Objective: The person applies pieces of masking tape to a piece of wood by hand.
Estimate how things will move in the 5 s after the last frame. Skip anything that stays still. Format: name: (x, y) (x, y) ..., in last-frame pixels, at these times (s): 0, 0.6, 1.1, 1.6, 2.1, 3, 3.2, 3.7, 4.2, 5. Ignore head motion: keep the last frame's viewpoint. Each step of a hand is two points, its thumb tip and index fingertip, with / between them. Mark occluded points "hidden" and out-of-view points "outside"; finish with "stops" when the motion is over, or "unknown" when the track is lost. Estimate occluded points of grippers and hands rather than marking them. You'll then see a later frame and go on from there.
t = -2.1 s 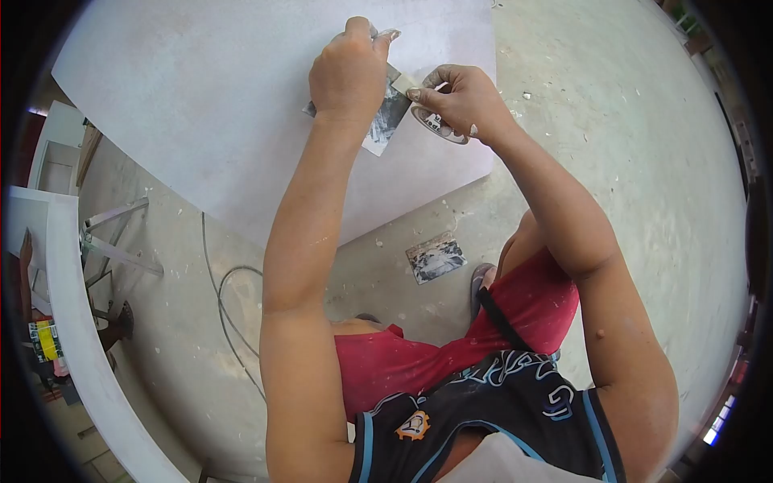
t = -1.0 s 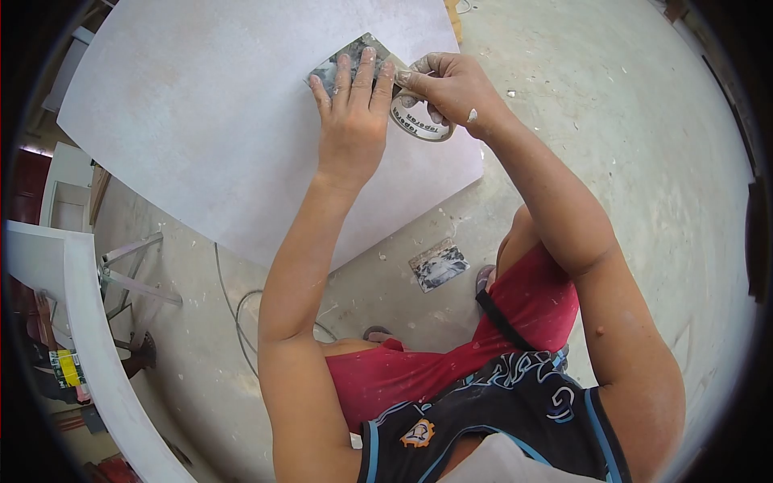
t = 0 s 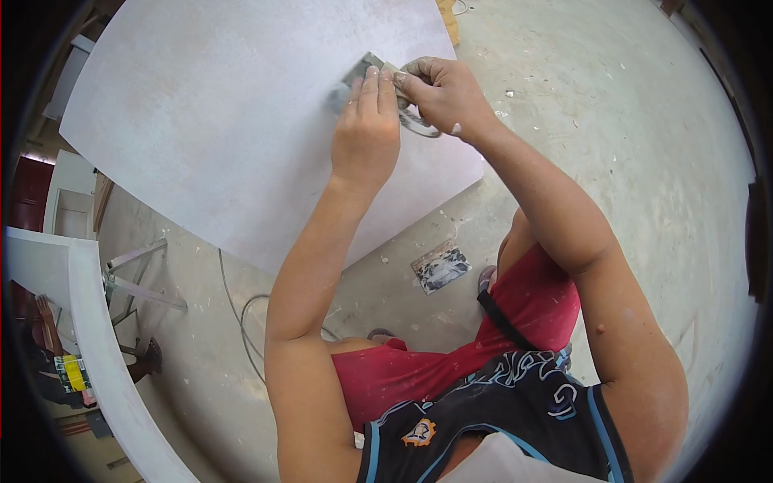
putty-stained metal scraper blade: (360, 78) (354, 98) (366, 110) (358, 121) (362, 123) (345, 138) (324, 133) (328, 133) (346, 141) (368, 145)
roll of masking tape: (418, 111) (401, 93) (420, 77) (416, 84) (425, 108) (396, 121) (372, 103) (388, 91) (393, 94) (382, 118)
left hand: (380, 103)/(391, 70) (343, 97)/(351, 81) (338, 95)/(341, 83) (335, 107)/(340, 95) (336, 101)/(348, 92) (329, 97)/(340, 101) (311, 102)/(332, 103) (324, 94)/(337, 101) (340, 95)/(354, 112) (373, 131)/(364, 122)
right hand: (402, 80)/(408, 84) (388, 99)/(391, 80) (401, 78)/(408, 63) (403, 88)/(404, 73) (405, 94)/(395, 78) (388, 115)/(376, 98) (387, 104)/(369, 73) (372, 97)/(366, 76) (376, 93)/(368, 75) (395, 115)/(395, 113)

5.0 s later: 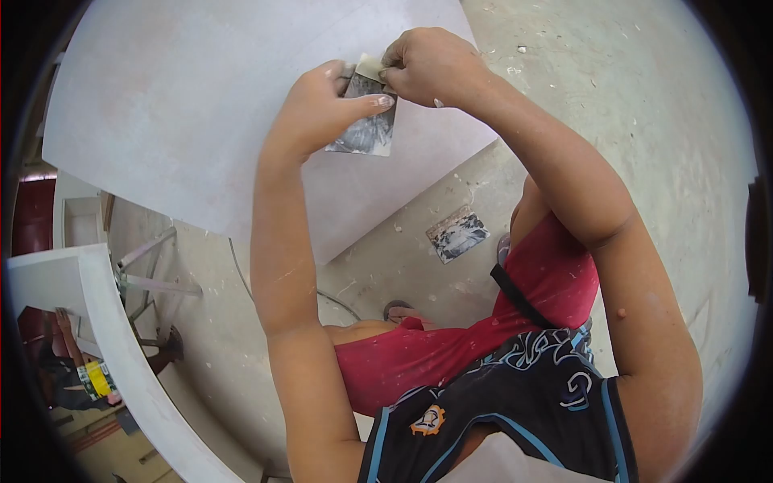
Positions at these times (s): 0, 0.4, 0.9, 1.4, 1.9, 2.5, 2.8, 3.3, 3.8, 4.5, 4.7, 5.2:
putty-stained metal scraper blade: (368, 114) (366, 121) (344, 122) (326, 123) (327, 129) (322, 129) (320, 126) (324, 116) (318, 132) (338, 106) (331, 100) (328, 99)
roll of masking tape: (383, 81) (379, 94) (375, 75) (379, 79) (381, 78) (379, 93) (380, 90) (384, 68) (386, 113) (366, 82) (372, 63) (388, 51)
left hand: (373, 97)/(362, 87) (372, 94)/(354, 70) (336, 95)/(320, 62) (319, 95)/(297, 64) (323, 101)/(309, 75) (309, 87)/(295, 59) (307, 89)/(288, 62) (301, 74)/(284, 52) (297, 77)/(286, 58) (317, 84)/(320, 73) (307, 83)/(310, 70) (296, 83)/(298, 68)
right hand: (397, 77)/(397, 75) (389, 86)/(390, 85) (365, 78)/(363, 73) (366, 83)/(370, 69) (368, 87)/(370, 70) (364, 87)/(355, 75) (367, 92)/(372, 84) (377, 77)/(378, 59) (351, 95)/(351, 93) (361, 84)/(366, 66) (365, 63)/(367, 48) (366, 58)/(384, 49)

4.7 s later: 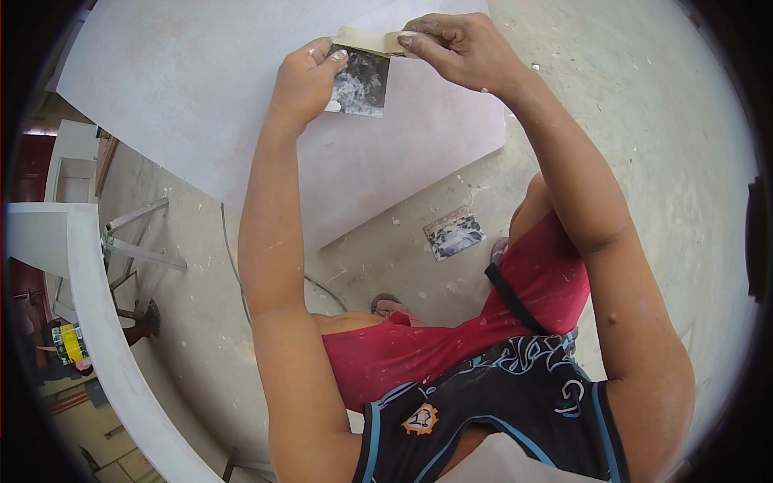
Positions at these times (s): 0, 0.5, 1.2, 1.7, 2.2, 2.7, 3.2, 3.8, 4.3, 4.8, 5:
putty-stained metal scraper blade: (360, 76) (359, 73) (367, 100) (346, 109) (373, 64) (383, 64) (372, 68) (374, 79) (372, 97) (378, 59) (392, 75)
roll of masking tape: (408, 45) (422, 40) (437, 84) (413, 97) (401, 58) (407, 42) (425, 46) (445, 70) (441, 84) (409, 47) (401, 47)
left hand: (341, 55)/(344, 46) (333, 50)/(335, 40) (361, 72)/(357, 66) (335, 41)/(339, 56) (367, 67)/(371, 27) (361, 49)/(360, 44) (345, 50)/(343, 55) (345, 57)/(355, 53) (364, 53)/(367, 55) (377, 68)/(373, 28) (375, 55)/(376, 41)
right hand: (404, 43)/(405, 32) (402, 41)/(418, 38) (404, 71)/(399, 61) (389, 75)/(387, 75) (394, 70)/(399, 44) (409, 39)/(404, 40) (409, 51)/(422, 38) (411, 58)/(415, 53) (402, 72)/(409, 73) (405, 46)/(414, 37) (403, 62)/(402, 52)

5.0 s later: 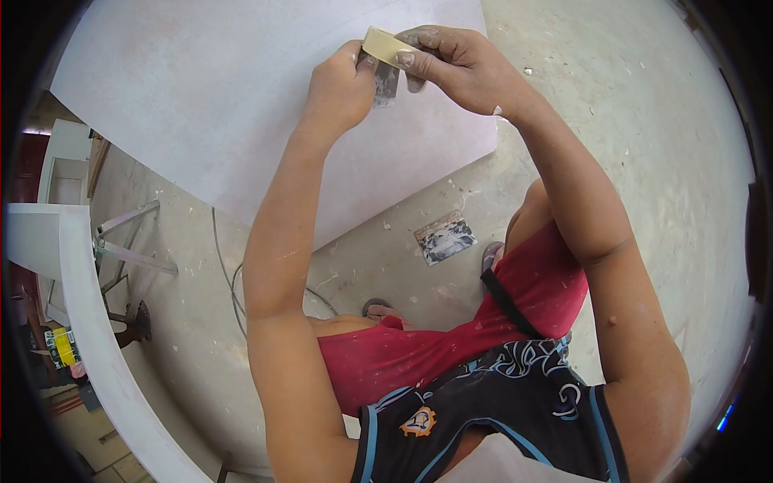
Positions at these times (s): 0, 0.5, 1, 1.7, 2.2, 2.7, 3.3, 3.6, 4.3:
putty-stained metal scraper blade: (384, 80) (371, 72) (377, 71) (377, 89) (376, 73) (380, 78) (367, 67) (369, 67) (373, 94)
roll of masking tape: (395, 51) (425, 41) (435, 39) (434, 67) (440, 74) (396, 53) (426, 35) (428, 34) (436, 76)
left hand: (368, 59)/(370, 45) (354, 58)/(352, 48) (358, 54)/(360, 41) (373, 67)/(372, 59) (356, 40)/(321, 26) (364, 52)/(365, 38) (346, 47)/(347, 33) (343, 47)/(343, 32) (366, 61)/(365, 57)
right hand: (397, 66)/(395, 57) (410, 47)/(420, 37) (409, 43)/(427, 35) (408, 57)/(408, 45) (407, 45)/(409, 43) (400, 59)/(395, 51) (406, 41)/(421, 32) (407, 39)/(418, 29) (408, 65)/(410, 57)

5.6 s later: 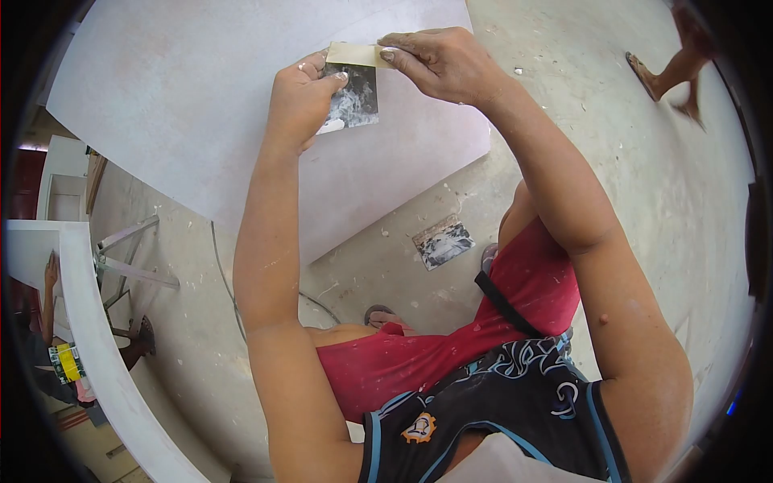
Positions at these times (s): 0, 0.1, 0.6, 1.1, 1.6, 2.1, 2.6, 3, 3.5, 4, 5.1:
putty-stained metal scraper blade: (351, 91) (352, 90) (351, 91) (364, 107) (364, 126) (360, 134) (368, 132) (377, 126) (311, 112) (340, 100) (364, 89)
roll of masking tape: (401, 57) (403, 53) (405, 49) (416, 77) (430, 94) (422, 100) (417, 116) (414, 129) (409, 147) (401, 144) (439, 96)
left hand: (345, 78)/(346, 56) (345, 77)/(345, 52) (338, 79)/(335, 51) (355, 82)/(354, 74) (366, 89)/(364, 81) (361, 94)/(357, 96) (367, 99)/(365, 92) (363, 79)/(368, 82) (278, 43)/(297, 48) (334, 15)/(359, 12) (295, 44)/(287, 13)
right hand: (387, 57)/(386, 46) (390, 54)/(392, 43) (386, 53)/(386, 34) (391, 78)/(394, 68) (392, 83)/(394, 80) (389, 90)/(387, 90) (395, 97)/(388, 89) (394, 85)/(393, 76) (366, 88)/(359, 83) (356, 81)/(361, 90) (398, 89)/(406, 81)

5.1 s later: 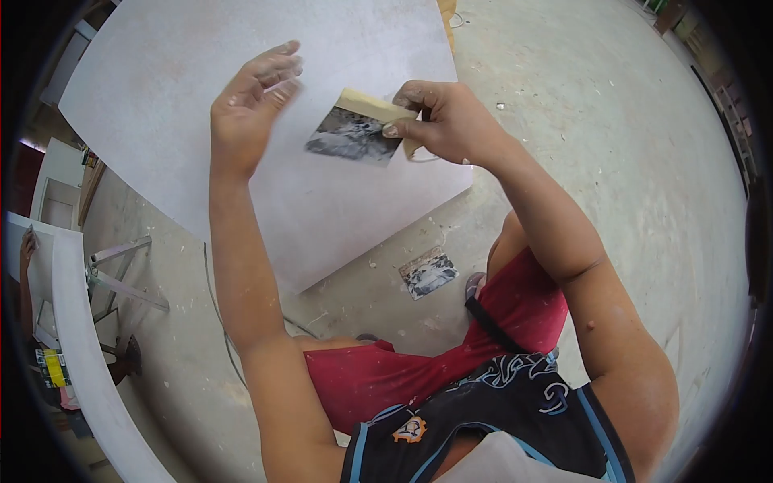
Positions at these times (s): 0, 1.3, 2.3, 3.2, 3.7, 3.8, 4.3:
putty-stained metal scraper blade: (359, 129) (366, 152) (376, 144) (388, 108) (379, 134) (378, 137) (366, 152)
roll of masking tape: (423, 136) (422, 130) (439, 129) (465, 118) (439, 136) (441, 138) (431, 147)
left hand: (302, 87)/(296, 58) (355, 119)/(352, 103) (349, 103)/(345, 120) (364, 119)/(364, 77) (377, 118)/(378, 108) (378, 110)/(376, 112) (372, 119)/(374, 117)
right hand: (388, 130)/(395, 123) (395, 111)/(390, 95) (406, 106)/(409, 109) (434, 80)/(432, 65) (399, 106)/(403, 110) (401, 105)/(403, 109) (395, 117)/(397, 121)

